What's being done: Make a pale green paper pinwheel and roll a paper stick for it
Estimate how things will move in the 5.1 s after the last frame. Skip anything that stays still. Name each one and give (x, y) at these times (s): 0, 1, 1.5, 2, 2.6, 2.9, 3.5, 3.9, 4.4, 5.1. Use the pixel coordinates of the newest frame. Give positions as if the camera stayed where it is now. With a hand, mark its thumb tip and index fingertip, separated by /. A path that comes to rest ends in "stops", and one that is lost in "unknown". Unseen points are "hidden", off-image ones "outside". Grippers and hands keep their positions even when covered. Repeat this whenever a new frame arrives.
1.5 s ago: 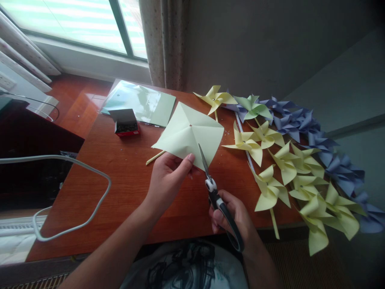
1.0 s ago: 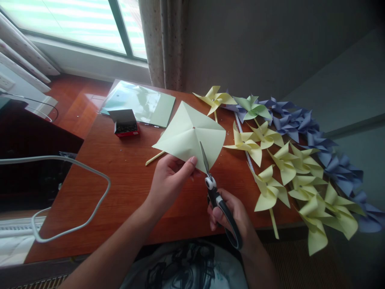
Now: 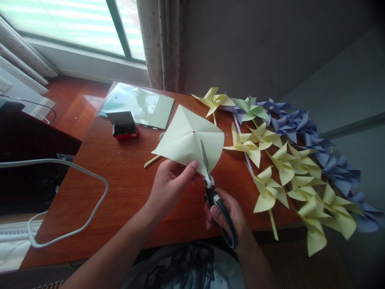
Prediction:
pale green paper square: (191, 138) (193, 137) (190, 145) (193, 145) stops
left hand: (201, 164)/(199, 171) (198, 162)/(196, 167) (196, 159)/(195, 158) (199, 161)/(196, 160) (202, 163)/(202, 157) stops
right hand: (210, 208)/(208, 205) (201, 213)/(210, 207) (204, 214)/(209, 208) (205, 212)/(208, 207) (209, 210)/(208, 206) (208, 209)/(207, 205) (208, 208)/(208, 205) (207, 208)/(209, 207) (206, 209)/(209, 207) (209, 211)/(207, 206)

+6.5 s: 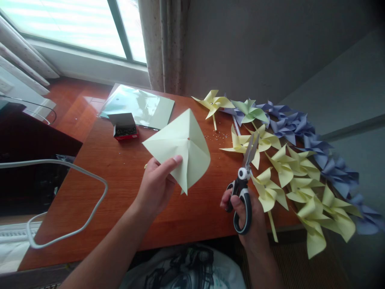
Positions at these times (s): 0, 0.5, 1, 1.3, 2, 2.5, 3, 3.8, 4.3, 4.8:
pale green paper square: (182, 147) (204, 176) (211, 153) (204, 160) (192, 146) (177, 140) (187, 146) (185, 145) stops
black and white scissors: (244, 174) (266, 165) (270, 166) (253, 173) (234, 171) (205, 198) (206, 192) stops
right hand: (231, 194)/(229, 199) (237, 180)/(243, 174) (232, 170)/(241, 169) (223, 175)/(233, 176) (218, 190)/(222, 190) (202, 229)/(208, 218) (208, 220)/(206, 212) (210, 218)/(204, 211) (210, 220)/(205, 212) (207, 217)/(207, 216)

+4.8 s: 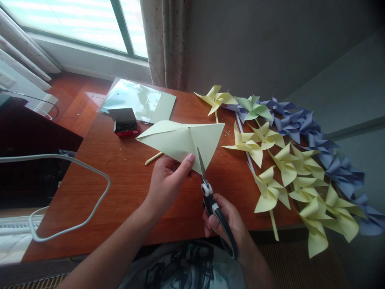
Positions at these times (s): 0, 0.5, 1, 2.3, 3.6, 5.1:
pale green paper square: (186, 142) (186, 141) (185, 141) (191, 147) (191, 147) (191, 151)
left hand: (196, 156)/(196, 168) (195, 157)/(195, 168) (195, 156)/(195, 168) (202, 162)/(200, 171) (195, 159)/(196, 162) (197, 158)/(198, 155)

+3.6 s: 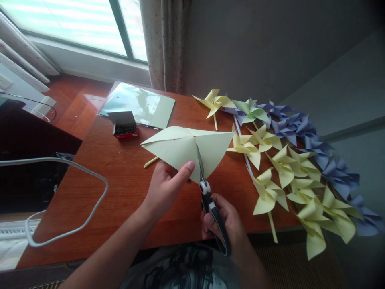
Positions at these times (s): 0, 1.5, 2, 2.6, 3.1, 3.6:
left hand: (195, 162)/(195, 164) (196, 161)/(197, 157) (197, 160)/(198, 156) (198, 161)/(199, 154) (197, 160)/(199, 156) (197, 161)/(200, 158)

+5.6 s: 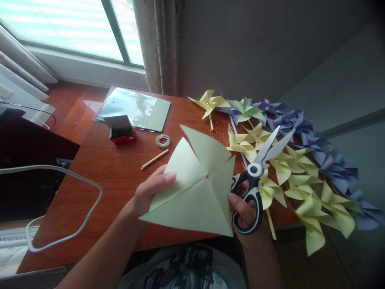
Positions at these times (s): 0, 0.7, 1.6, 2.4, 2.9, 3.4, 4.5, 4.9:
pale green paper square: (196, 185) (212, 153) (163, 133) (171, 135) stops
black and white scissors: (255, 170) hidden (203, 196) (205, 191) stops
left hand: (175, 170)/(179, 175) (211, 182)/(210, 185) (182, 155)/(181, 162) (192, 161)/(190, 168) stops

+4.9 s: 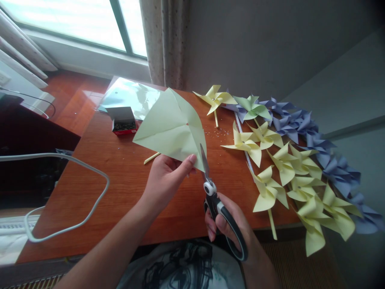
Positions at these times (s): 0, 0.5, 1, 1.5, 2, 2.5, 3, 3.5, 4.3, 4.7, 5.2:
pale green paper square: (175, 129) (175, 127) (174, 126) (174, 125) (175, 130) (180, 131) (185, 133) (184, 132) (184, 131) (185, 134) (186, 136)
left hand: (199, 157)/(195, 165) (199, 157)/(195, 166) (197, 156)/(194, 164) (196, 156)/(193, 164) (190, 154)/(189, 160) (196, 157)/(193, 164) (201, 160)/(196, 171) (201, 160)/(197, 171) (201, 160)/(196, 170) (195, 156)/(193, 156) (196, 157)/(196, 157)
right hand: (215, 218)/(207, 211) (214, 219)/(209, 213) (211, 217)/(211, 216) (210, 216)/(212, 216) (207, 220)/(210, 215) (214, 221)/(208, 212) (211, 210)/(208, 211) (210, 210)/(208, 210) (208, 209)/(208, 211) (207, 217)/(207, 213) (208, 214)/(207, 213)

